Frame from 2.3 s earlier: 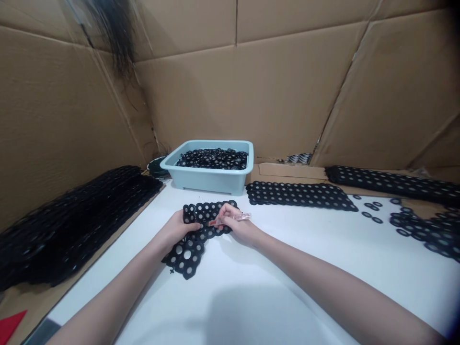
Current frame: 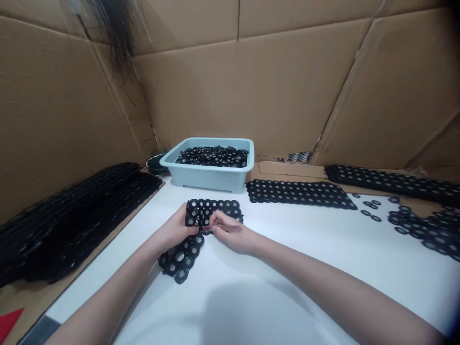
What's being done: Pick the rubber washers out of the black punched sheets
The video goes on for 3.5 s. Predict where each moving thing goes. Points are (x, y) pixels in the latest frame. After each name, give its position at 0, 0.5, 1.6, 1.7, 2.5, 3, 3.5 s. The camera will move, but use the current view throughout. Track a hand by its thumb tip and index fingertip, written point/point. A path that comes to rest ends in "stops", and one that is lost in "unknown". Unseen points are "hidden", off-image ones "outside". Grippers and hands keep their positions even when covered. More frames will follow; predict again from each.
slim pink picking tool: (222, 227) (222, 225) (227, 215) (226, 217) (223, 222) stops
left hand: (198, 226)/(201, 209) (196, 226)/(198, 210) (196, 213)/(193, 214) (195, 213)/(192, 214) (197, 213)/(196, 215) stops
right hand: (215, 228)/(212, 229) (215, 228)/(211, 229) (220, 210)/(218, 216) (219, 212)/(216, 218) (217, 220)/(214, 222) stops

